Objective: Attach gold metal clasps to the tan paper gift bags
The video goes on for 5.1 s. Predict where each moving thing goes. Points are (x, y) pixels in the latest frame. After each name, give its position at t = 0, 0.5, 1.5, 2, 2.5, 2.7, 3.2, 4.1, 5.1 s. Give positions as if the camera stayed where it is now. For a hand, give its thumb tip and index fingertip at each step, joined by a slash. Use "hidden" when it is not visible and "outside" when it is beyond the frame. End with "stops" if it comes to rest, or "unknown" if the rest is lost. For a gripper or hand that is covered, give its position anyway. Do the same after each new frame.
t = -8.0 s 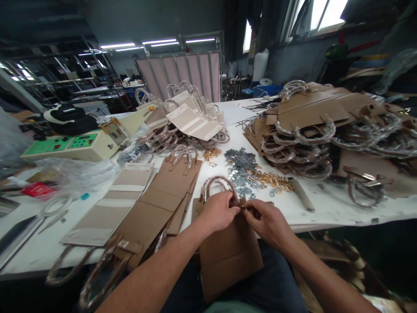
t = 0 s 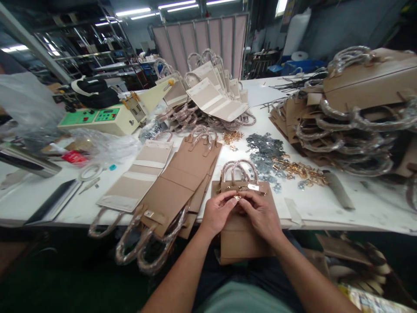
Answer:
tan bag with wrapped handles: (242, 223) (243, 223) (243, 221) (243, 223) (244, 213) stops
gold metal clasp: (237, 198) (238, 198) (239, 190) (238, 197) (227, 184) stops
left hand: (237, 199)/(238, 193) (238, 200)/(239, 196) (229, 200)/(217, 181) (232, 193)/(231, 188) (225, 180)/(235, 177) stops
right hand: (240, 199)/(236, 194) (241, 200)/(237, 196) (241, 192)/(239, 187) (240, 201)/(236, 195) (253, 185)/(246, 181) (251, 184)/(242, 180) (246, 183)/(238, 182) (247, 184)/(238, 184) (247, 187)/(241, 186)

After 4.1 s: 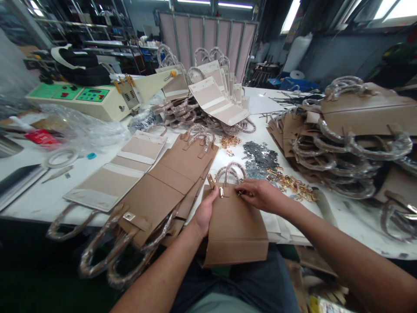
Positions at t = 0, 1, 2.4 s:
right hand: (243, 194)/(233, 193) (243, 197)/(237, 195) (239, 197)/(239, 202)

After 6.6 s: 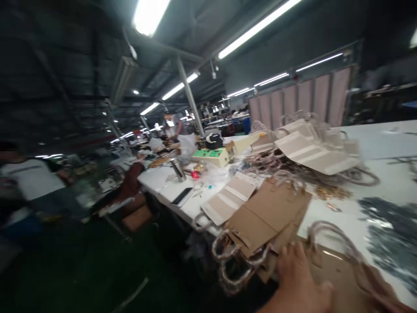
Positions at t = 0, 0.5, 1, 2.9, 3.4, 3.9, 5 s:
tan bag with wrapped handles: (336, 283) (335, 287) (334, 293) hidden hidden (345, 299) (344, 296)

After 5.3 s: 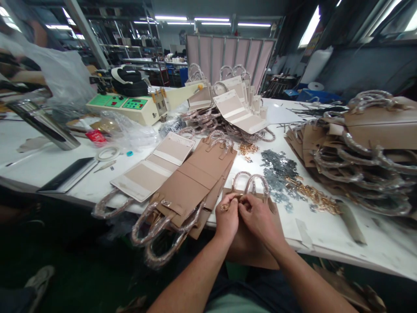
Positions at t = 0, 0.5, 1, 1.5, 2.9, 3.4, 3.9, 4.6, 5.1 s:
tan bag with wrapped handles: (248, 228) (250, 225) (257, 225) (259, 226) (259, 227) (255, 225) (255, 226) stops
gold metal clasp: (224, 207) (224, 201) (220, 199) (239, 201) hidden hidden hidden hidden hidden
left hand: (237, 199)/(240, 195) (239, 194)/(240, 191) (239, 192)/(234, 189) (245, 200)/(240, 185) (293, 192)/(288, 192) (273, 214)/(269, 197) (270, 206)/(270, 199) (268, 193)/(267, 183) (274, 189)/(271, 194)
right hand: (241, 204)/(238, 203) (244, 201)/(246, 203) (282, 184)/(281, 182) (293, 184)/(287, 180) (281, 210)/(276, 212) (285, 207)/(283, 209) (280, 209)/(275, 204) stops

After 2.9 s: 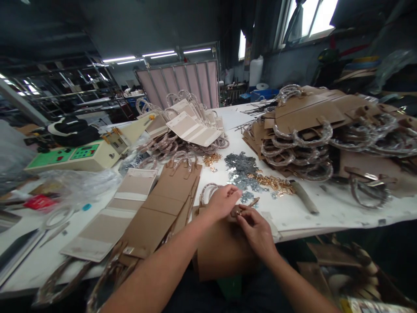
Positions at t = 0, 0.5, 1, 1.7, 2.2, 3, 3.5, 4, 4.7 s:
tan bag with wrapped handles: (223, 242) (224, 239) (225, 240) (228, 241) (225, 243) (226, 245) (197, 230) (203, 230) (221, 232)
left hand: (243, 195)/(243, 195) (238, 221)/(232, 205) (234, 214)/(233, 207) (231, 201)/(228, 191) (231, 197)/(231, 202) (233, 194)/(234, 199) (240, 206)/(242, 206) (244, 229)/(237, 210) (211, 219)/(213, 210)
right hand: (239, 215)/(239, 219) (245, 211)/(246, 213) (244, 213)/(240, 209) (243, 214)/(237, 210) (241, 216)/(236, 212) (240, 215)/(235, 213) unknown

